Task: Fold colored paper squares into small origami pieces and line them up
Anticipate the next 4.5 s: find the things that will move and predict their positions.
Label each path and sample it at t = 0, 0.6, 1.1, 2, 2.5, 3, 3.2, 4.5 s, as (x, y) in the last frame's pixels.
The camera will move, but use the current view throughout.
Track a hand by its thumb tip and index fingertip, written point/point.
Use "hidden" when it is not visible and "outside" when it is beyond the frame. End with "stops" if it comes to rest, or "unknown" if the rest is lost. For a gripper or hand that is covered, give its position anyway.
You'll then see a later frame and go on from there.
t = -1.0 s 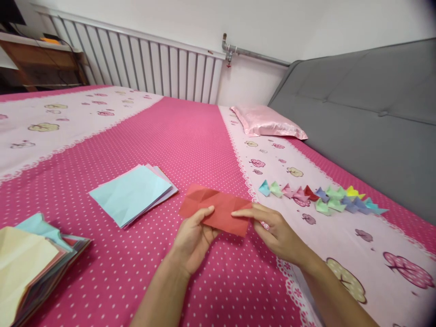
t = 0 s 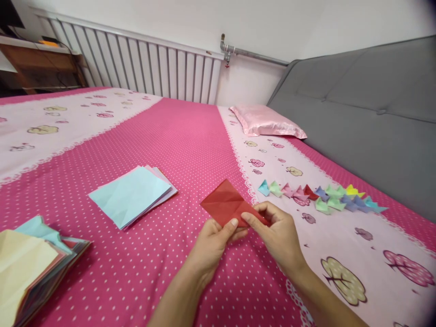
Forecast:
red origami paper: (229, 205) (233, 206) (240, 199) (230, 211) (231, 208) (240, 209) (240, 209) (219, 224)
left hand: (243, 219)/(250, 227) (236, 215)/(237, 222) (232, 218)/(238, 209) (219, 218)/(225, 201) (222, 222)/(233, 206) (243, 221)/(241, 206) (241, 219)/(226, 190) (209, 205)/(216, 224)
right hand: (245, 214)/(248, 215) (246, 211)/(239, 212) (246, 212)/(242, 210) (249, 215)/(250, 189) (241, 222)/(236, 216) (244, 214)/(250, 214) (246, 214)/(256, 204) (226, 249)/(228, 232)

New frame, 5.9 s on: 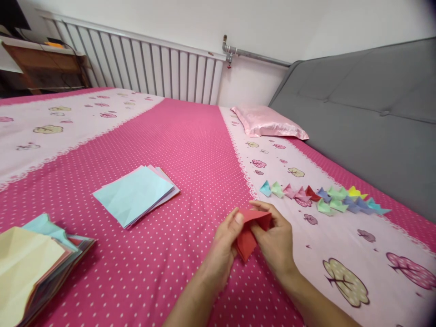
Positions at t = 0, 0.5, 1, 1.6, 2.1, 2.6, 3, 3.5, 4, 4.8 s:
red origami paper: (248, 230) (236, 223) (231, 218) (235, 233) outside outside outside outside outside outside
left hand: (243, 213)/(251, 209) (231, 212)/(236, 203) (224, 207)/(233, 200) (233, 218)/(239, 222) outside outside outside outside outside outside
right hand: (248, 218)/(250, 204) (246, 223)/(232, 206) (235, 229)/(226, 212) (242, 234)/(238, 226) outside outside outside outside outside outside

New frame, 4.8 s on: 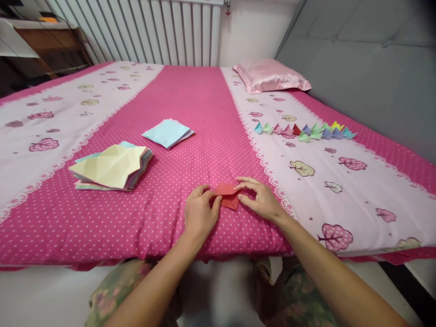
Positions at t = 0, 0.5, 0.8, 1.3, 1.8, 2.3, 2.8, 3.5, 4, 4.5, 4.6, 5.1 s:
left hand: (218, 196)/(217, 195) (214, 194)/(212, 192) (220, 197)/(227, 191) (217, 202)/(226, 196) (222, 209)/(224, 194) (222, 205)/(225, 188) (225, 189)/(222, 181) (218, 194)/(218, 185) (215, 195)/(220, 194) (218, 206)/(226, 198) (218, 210)/(228, 200) (217, 217)/(227, 207)
right hand: (240, 195)/(234, 190) (235, 189)/(237, 187) (235, 188)/(233, 186) (234, 190)/(232, 185) (246, 190)/(234, 185) (243, 190)/(231, 183) (239, 187)/(235, 181) (237, 191)/(235, 182) (239, 192)/(232, 190) (241, 203)/(228, 196) (240, 205)/(227, 198) (242, 208)/(229, 206)

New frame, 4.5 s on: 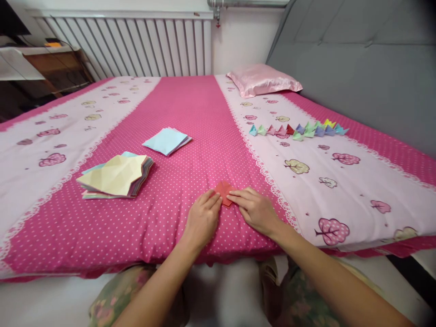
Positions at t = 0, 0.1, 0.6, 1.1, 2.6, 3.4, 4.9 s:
red origami paper: (225, 193) (226, 193) (224, 194) (224, 194) (216, 195) (220, 199) (214, 196)
left hand: (216, 207)/(224, 199) (217, 211)/(226, 201) (216, 217)/(225, 208) (217, 216)/(223, 207) (224, 203)/(223, 196) (225, 205)/(223, 197) (222, 200)/(223, 199)
right hand: (238, 203)/(226, 197) (238, 205)/(226, 200) (240, 208)/(227, 207) (237, 195)/(234, 194) (226, 200)/(222, 190) (227, 206)/(223, 191) (229, 200)/(229, 190)

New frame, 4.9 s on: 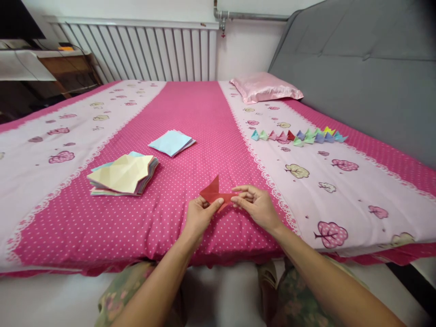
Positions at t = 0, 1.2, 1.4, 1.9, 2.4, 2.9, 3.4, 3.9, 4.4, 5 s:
red origami paper: (217, 195) (228, 203) (230, 208) (232, 208) (231, 207) (233, 198) (225, 202) (223, 202) (225, 201) (224, 208)
left hand: (226, 199)/(226, 198) (224, 199)/(222, 201) (223, 201)/(222, 199) (217, 201)/(224, 198) (230, 208)/(230, 206) (225, 202)/(223, 202) (225, 201)/(224, 208) (224, 202)/(224, 206) (223, 198)/(228, 200) (223, 197)/(229, 204)
right hand: (232, 199)/(232, 191) (229, 202)/(227, 199) (231, 201)/(227, 199) (229, 205)/(229, 203) (228, 211)/(233, 202) (228, 207)/(230, 198) (226, 209)/(232, 199) (227, 206)/(236, 201) (230, 201)/(232, 198) (229, 208)/(231, 204)

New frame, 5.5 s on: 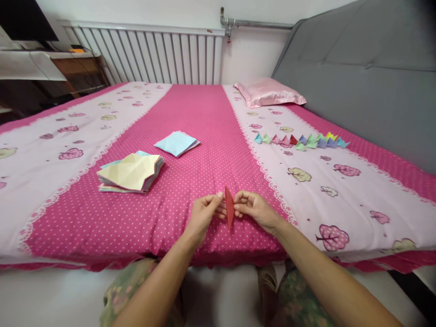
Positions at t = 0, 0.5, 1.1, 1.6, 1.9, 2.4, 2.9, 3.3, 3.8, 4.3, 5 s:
left hand: (224, 194)/(230, 203) (228, 197)/(231, 204) (228, 200)/(229, 205) (228, 201)/(230, 203) (235, 210)/(234, 204) (231, 208)/(236, 195) (228, 207)/(231, 189) (225, 206)/(224, 187) (234, 205)/(229, 189) (242, 212)/(237, 203) (244, 216)/(240, 215)
right hand: (234, 207)/(236, 203) (233, 208)/(235, 204) (233, 209)/(235, 205) (232, 209)/(234, 204) (232, 206)/(234, 203) (229, 213)/(228, 201) (232, 209)/(226, 197) (236, 210)/(224, 200) (230, 207)/(226, 191) (235, 197)/(234, 202) (233, 196)/(233, 201)

